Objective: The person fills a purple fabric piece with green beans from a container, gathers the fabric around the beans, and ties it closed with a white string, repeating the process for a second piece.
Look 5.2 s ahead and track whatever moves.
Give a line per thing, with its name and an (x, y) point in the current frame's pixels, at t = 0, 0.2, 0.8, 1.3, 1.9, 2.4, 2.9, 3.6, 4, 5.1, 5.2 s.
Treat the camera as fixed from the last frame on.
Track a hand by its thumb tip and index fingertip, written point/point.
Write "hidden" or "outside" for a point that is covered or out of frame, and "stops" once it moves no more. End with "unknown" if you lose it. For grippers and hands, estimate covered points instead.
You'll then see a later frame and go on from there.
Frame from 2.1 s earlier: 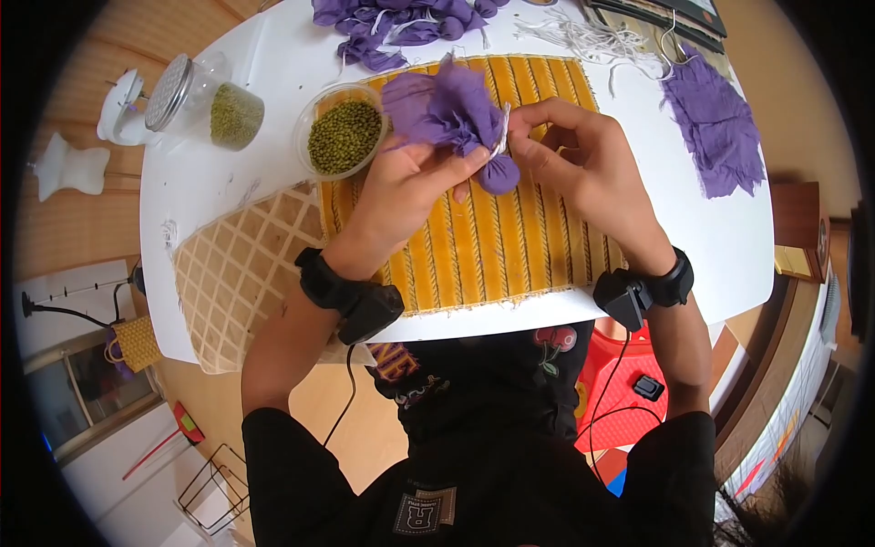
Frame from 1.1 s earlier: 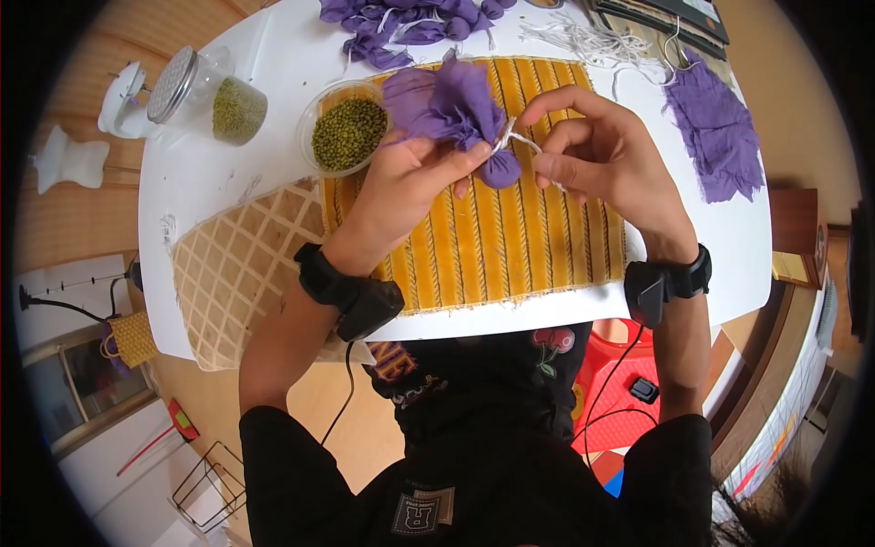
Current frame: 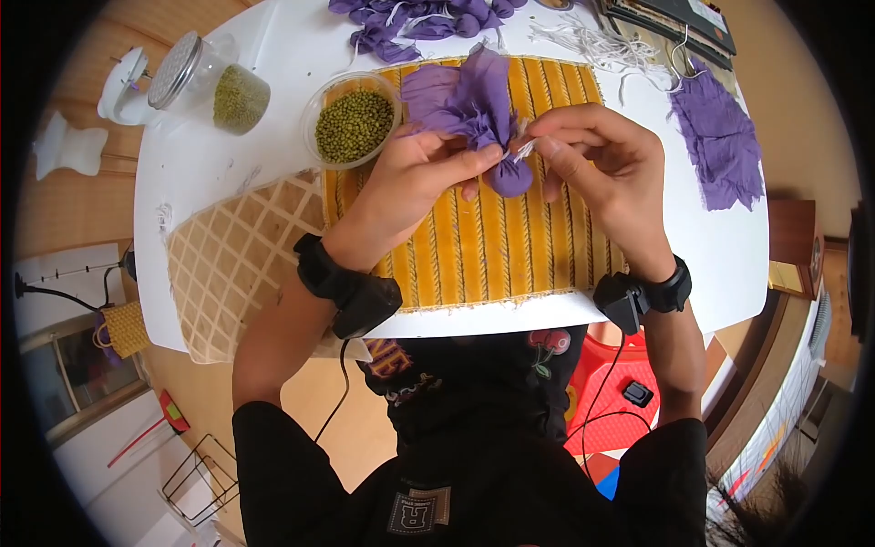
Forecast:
purple fabric pouch: (473, 112) (472, 112) (489, 123) (493, 126) (500, 127) (492, 120) (495, 123) (495, 124) (496, 126) (486, 139) (494, 139)
white string: (520, 148) (513, 156) (516, 164) (512, 175) (514, 172) (516, 164) (513, 173) (512, 176) (525, 166) (501, 171) (503, 170)
left hand: (492, 150)/(504, 152) (493, 148)/(504, 153) (499, 166)/(503, 168) (500, 166)/(499, 172) (503, 173)/(503, 175) (500, 164)/(504, 162) (502, 174)/(510, 157) (499, 172)/(504, 164) (503, 174)/(511, 152) (493, 164)/(461, 121) (489, 164)/(458, 124)
right hand: (541, 144)/(530, 130) (534, 157)/(527, 145) (530, 170)/(528, 157) (530, 183)/(534, 169) (529, 181)/(534, 163) (539, 160)/(532, 151) (530, 169)/(526, 154) (534, 181)/(532, 170) (551, 158)/(542, 147) (528, 178)/(522, 167) (529, 178)/(523, 166)

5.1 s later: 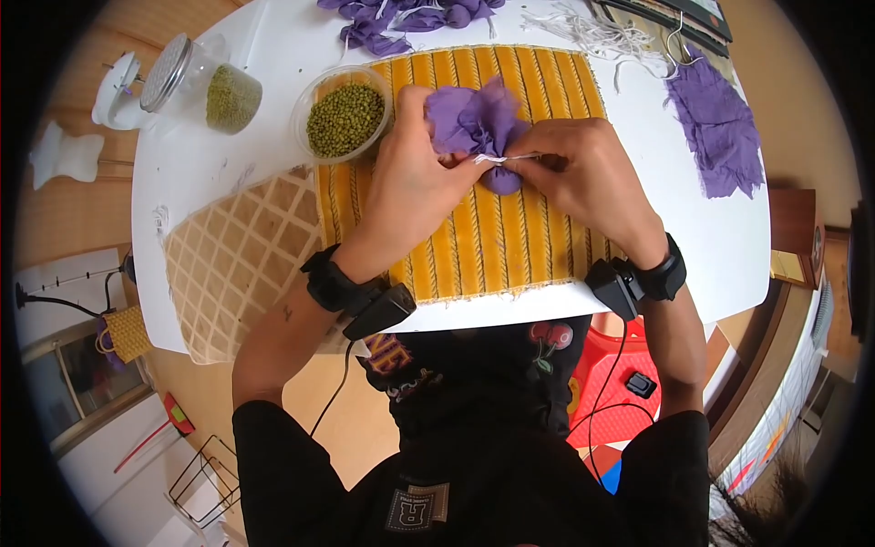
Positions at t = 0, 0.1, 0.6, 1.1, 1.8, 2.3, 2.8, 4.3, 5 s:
purple fabric pouch: (479, 129) (486, 128) (492, 131) (509, 133) (512, 142) (489, 131) outside hidden hidden
white string: (495, 160) (497, 159) (498, 160) (498, 171) (500, 187) (497, 196) hidden hidden hidden
left hand: (487, 153)/(453, 111) (482, 154)/(450, 114) (491, 167)/(484, 159) (472, 180)/(466, 178) (465, 197)/(453, 189) (490, 225)/(475, 206) (497, 213)/(481, 199) (492, 201)/(490, 197) (494, 202)/(490, 197)
right hand: (522, 167)/(516, 155) (523, 167)/(517, 155) (518, 167)/(513, 154) (537, 172)/(528, 163) (570, 179)/(530, 173) (520, 184)/(525, 166) outside (710, 119)/(710, 115) (721, 129)/(721, 123)

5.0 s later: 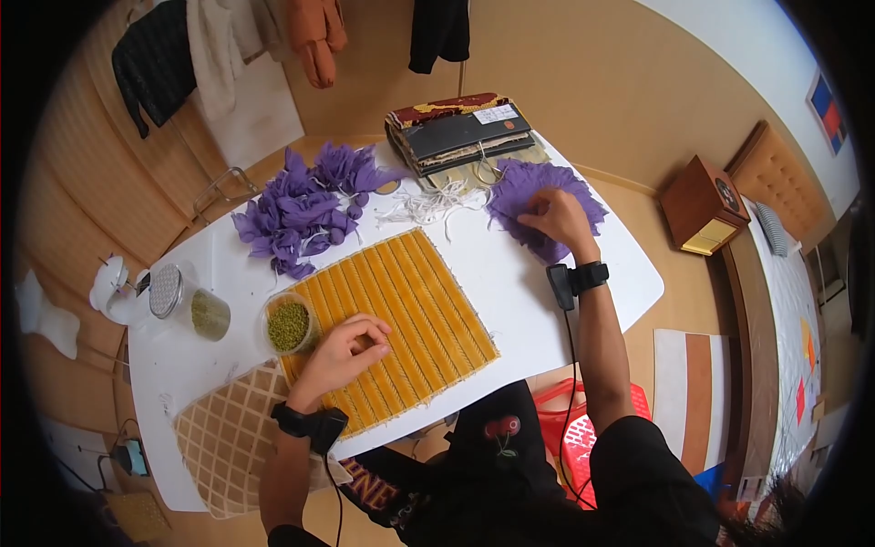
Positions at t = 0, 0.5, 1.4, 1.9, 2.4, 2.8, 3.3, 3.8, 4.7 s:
purple fabric piece: (547, 205) (541, 208) (443, 196) (395, 324) (400, 332) (405, 255) (375, 325) (384, 342) (387, 338)
left hand: (384, 350)/(381, 349) (386, 349)/(379, 348) (381, 334)/(377, 309) (362, 317)/(375, 314) (361, 321)/(354, 310) (356, 312)/(357, 309) (326, 304)/(373, 300) stops
right hand: (534, 212)/(533, 206) (543, 191)/(543, 188) (439, 156)/(439, 162) (382, 241)/(384, 248) (403, 289)/(399, 267) (408, 199)/(414, 196) (372, 383)/(353, 374) (367, 345)/(342, 328) (356, 337)/(330, 325)

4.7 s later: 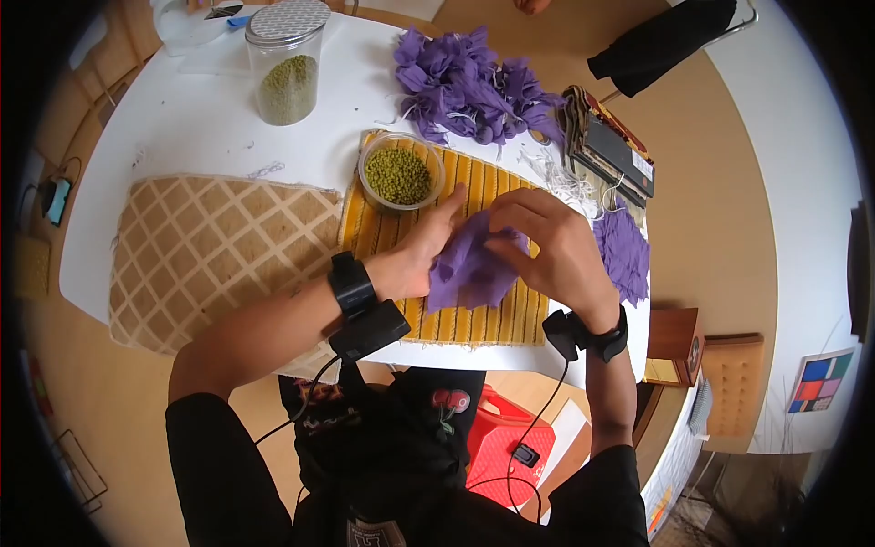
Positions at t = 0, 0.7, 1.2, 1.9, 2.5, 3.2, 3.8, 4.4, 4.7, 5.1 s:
purple fabric piece: (474, 263) (490, 235) (464, 246) (458, 257) (463, 282) (462, 275) (459, 272) (456, 264) (451, 266) (449, 265)
pinch of green beans: hidden hidden hidden hidden hidden (403, 150) (408, 140) (476, 179) (475, 203) (471, 209)
left hand: (461, 186)/(500, 225) (491, 211)/(514, 216) (470, 244)/(493, 241) (455, 240)/(492, 256) (461, 252)/(479, 273) (471, 249)/(492, 269) (466, 241)/(490, 259) (469, 232)/(496, 248) stops
right hand: (500, 253)/(494, 223) (539, 197)/(535, 220) (511, 193)/(504, 198) (463, 189)/(445, 177) (400, 188)/(376, 170) (395, 177)/(390, 167) (390, 162)/(387, 161) (455, 205)/(451, 204) (469, 228)/(467, 223) (466, 228)/(461, 221)

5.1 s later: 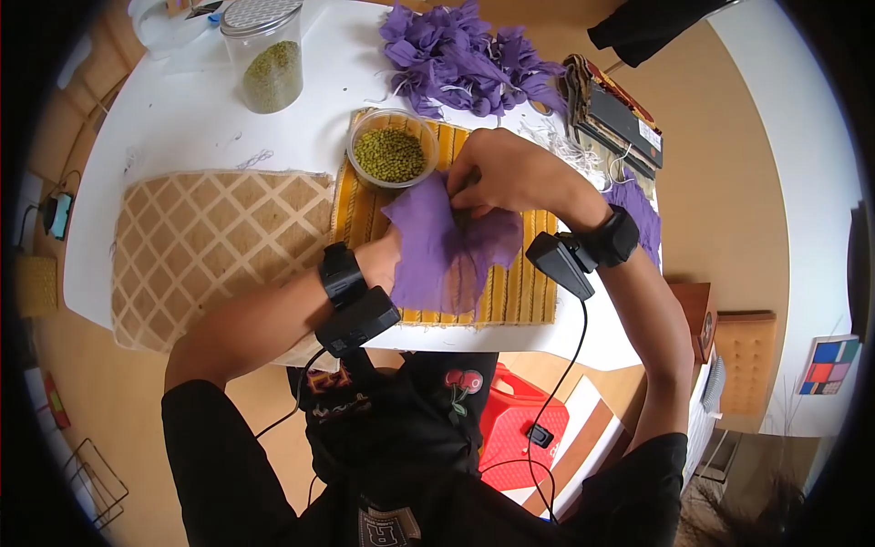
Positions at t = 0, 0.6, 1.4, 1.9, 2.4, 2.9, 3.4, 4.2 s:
purple fabric piece: (448, 243) (446, 245) (436, 239) (444, 234) (444, 241) (444, 237) (486, 239) (509, 224)
pinch of green beans: (469, 183) (462, 215) (458, 212) (455, 209) (460, 218) (461, 212) (503, 221) (506, 214)
left hand: (469, 210)/(493, 224) (472, 195)/(488, 219) (459, 231)/(479, 239) (472, 214)/(475, 235) (475, 204)/(488, 231) (485, 233)/(498, 225) (531, 241)/(534, 211) (530, 208)/(539, 209)
right hand: (463, 203)/(459, 197) (470, 191)/(463, 194) (381, 160)/(370, 144) (444, 146)/(438, 140) (467, 194)/(463, 183) (487, 184)/(477, 170) (534, 223)/(527, 218) (578, 208)/(571, 219)

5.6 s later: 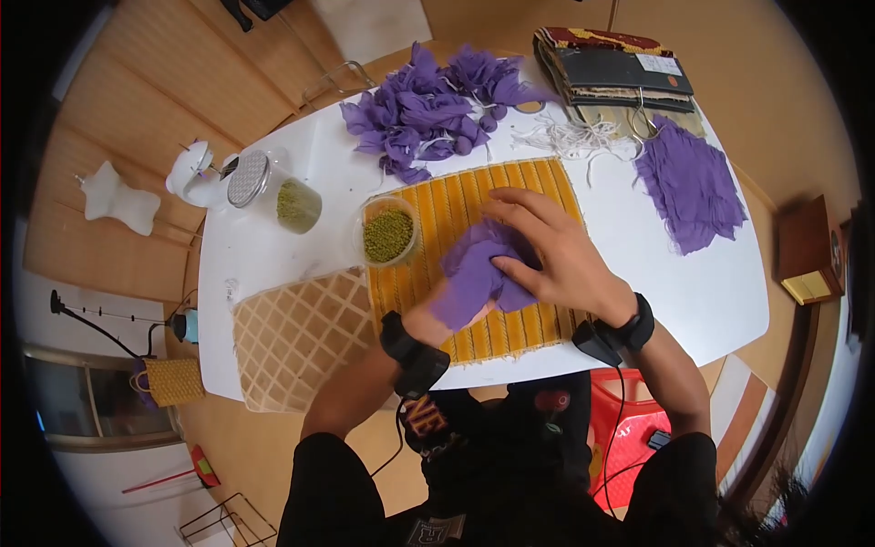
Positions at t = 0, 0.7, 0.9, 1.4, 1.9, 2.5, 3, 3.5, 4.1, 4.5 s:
purple fabric piece: (487, 271) (480, 253) (475, 250) (481, 253) (473, 253) (469, 287) (509, 254) (517, 249) (523, 236) (512, 229)
left hand: (502, 229)/(522, 228) (486, 212)/(511, 214) (488, 218)/(511, 218) (481, 221)/(510, 232) (481, 214)/(510, 220) (482, 238)/(502, 249) (510, 254)/(519, 266) (507, 255)/(542, 247) (525, 254)/(526, 278) (512, 241)/(507, 269)
right hand: (505, 257)/(496, 227) (514, 283)/(506, 230) (517, 272)/(518, 244) (551, 192)/(552, 188) (513, 259)/(504, 220) (486, 316)/(463, 245) (514, 243)/(503, 225) (526, 239)/(512, 223) (543, 215)/(540, 199) (565, 177)/(555, 172)

